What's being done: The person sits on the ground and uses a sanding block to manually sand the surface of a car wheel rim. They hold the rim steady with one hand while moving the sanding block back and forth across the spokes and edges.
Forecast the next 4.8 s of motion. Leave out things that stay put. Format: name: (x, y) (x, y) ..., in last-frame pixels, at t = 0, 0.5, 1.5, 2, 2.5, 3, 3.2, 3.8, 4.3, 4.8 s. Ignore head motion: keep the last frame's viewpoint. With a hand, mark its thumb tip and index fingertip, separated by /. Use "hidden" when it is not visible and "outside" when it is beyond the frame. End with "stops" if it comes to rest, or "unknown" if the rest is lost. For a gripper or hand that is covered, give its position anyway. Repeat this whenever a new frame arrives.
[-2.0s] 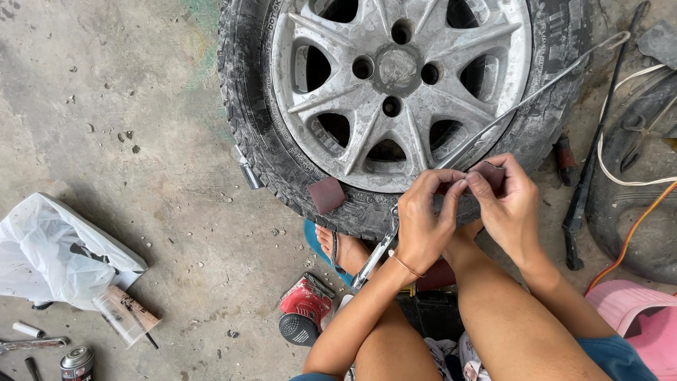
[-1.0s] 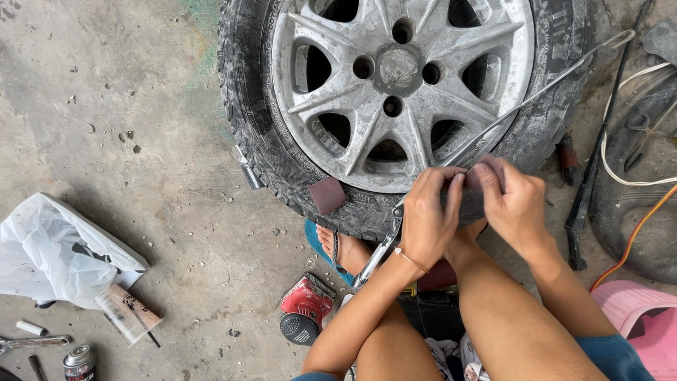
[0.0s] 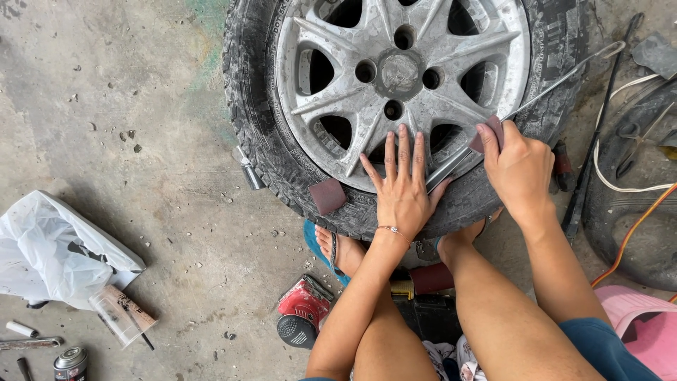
folded maroon sandpaper piece: (487, 135) (497, 136) (481, 140) (483, 135) (481, 140) (482, 137) hidden hidden hidden (496, 164)
left hand: (450, 179)/(420, 133) (449, 181)/(420, 133) (448, 179)/(413, 133) (446, 176)/(412, 131) (446, 180)/(414, 133) (446, 180)/(415, 133) (444, 180)/(414, 133) (446, 180)/(416, 133) (445, 179)/(415, 133) (459, 180)/(450, 155)
right hand: (482, 127)/(497, 126) (499, 121)/(510, 143) (482, 123)/(496, 154) (486, 115)/(501, 152) (481, 128)/(496, 146) (481, 128)/(496, 142) (469, 140)/(482, 155) (472, 141)/(487, 149) (462, 140)/(475, 161) (515, 131)/(492, 175)

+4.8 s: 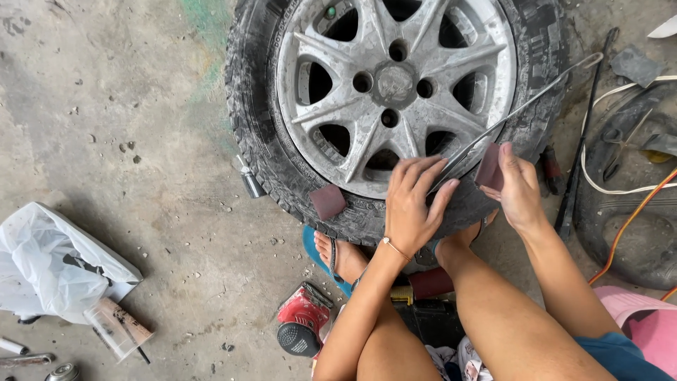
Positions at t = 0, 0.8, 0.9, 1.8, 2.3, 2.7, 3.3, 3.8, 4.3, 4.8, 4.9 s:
folded maroon sandpaper piece: (491, 168) (467, 169) (467, 172) (475, 171) (484, 181) (468, 173) (449, 172) (449, 168) (447, 166) (448, 165) (470, 140)
left hand: (456, 184)/(447, 160) (449, 178)/(447, 184) (449, 177)/(446, 183) (460, 180)/(456, 184) (476, 184)/(474, 187) (446, 172)/(430, 148) (423, 175)/(415, 139) stops
right hand: (507, 137)/(488, 179) (458, 169)/(461, 155) (462, 169)/(470, 157) (478, 167)/(472, 174) (500, 168)/(487, 196) (476, 155)/(479, 182) (447, 157)/(461, 181) (449, 161)/(463, 179) (445, 159)/(459, 176) (445, 155)/(460, 176) (464, 134)/(478, 154)

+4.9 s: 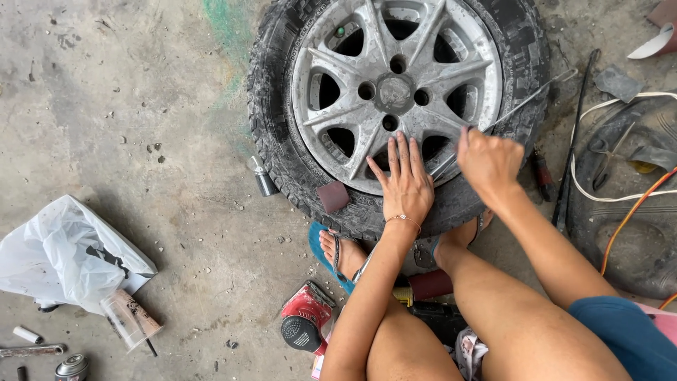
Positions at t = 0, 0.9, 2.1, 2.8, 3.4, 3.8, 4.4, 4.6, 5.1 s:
folded maroon sandpaper piece: (462, 143) (445, 166) (446, 162) hidden hidden hidden hidden (443, 172) (443, 167)
right hand: (456, 138)/(469, 156) (444, 158)/(456, 182) (444, 149)/(454, 177) (449, 142)/(462, 166) (447, 151)/(461, 178) (459, 133)/(468, 164) (447, 148)/(463, 173) (443, 159)/(457, 182) (444, 156)/(457, 181)

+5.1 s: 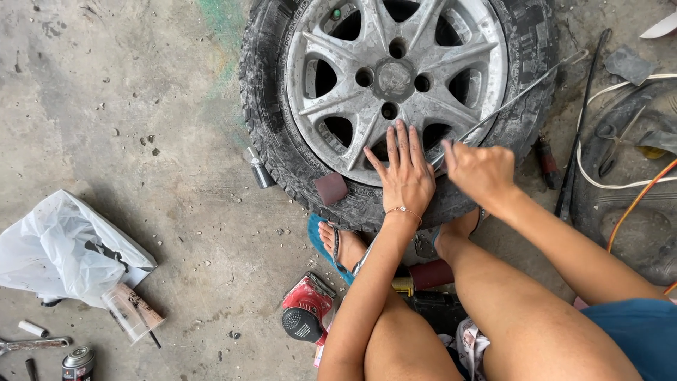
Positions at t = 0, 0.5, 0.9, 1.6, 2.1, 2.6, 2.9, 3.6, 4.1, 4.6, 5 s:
folded maroon sandpaper piece: (446, 157) hidden hidden (520, 129) (527, 137) (486, 126) (476, 124) (445, 158) (470, 138) (517, 142) (538, 134)
left hand: (424, 164)/(412, 127) (425, 163)/(413, 126) (424, 163)/(413, 126) (463, 162)/(425, 126) (490, 164)/(475, 126) (435, 167)/(411, 136) (438, 180)/(417, 138) (435, 181)/(413, 140) (437, 181)/(416, 138) (470, 164)/(430, 120) (510, 193)/(506, 170)
right hand: (447, 145)/(460, 170) (452, 139)/(467, 158) (448, 136)/(462, 159) (534, 112)/(520, 143) (548, 120)/(518, 143) (491, 107)/(496, 139) (480, 108)/(489, 134) (444, 149)/(453, 170) (476, 124)/(482, 150) (531, 126)/(508, 151) (558, 116)/(527, 140)

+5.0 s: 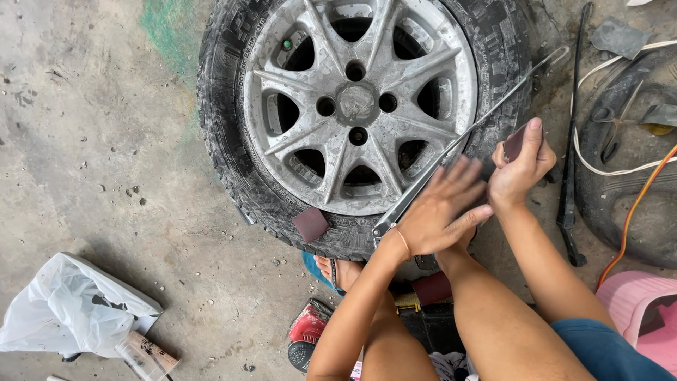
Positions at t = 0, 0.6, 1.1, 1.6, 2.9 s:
folded maroon sandpaper piece: (518, 142) (527, 139) (453, 185) (437, 188) (439, 177)
left hand: (491, 218)/(487, 186) (499, 209)/(509, 187) (429, 184)/(440, 180) (424, 192)/(415, 180) (424, 185)/(418, 180)
right hand: (537, 121)/(507, 148) (544, 119)/(519, 154) (478, 162)/(463, 199) (463, 170)/(450, 188) (440, 173)/(446, 175)

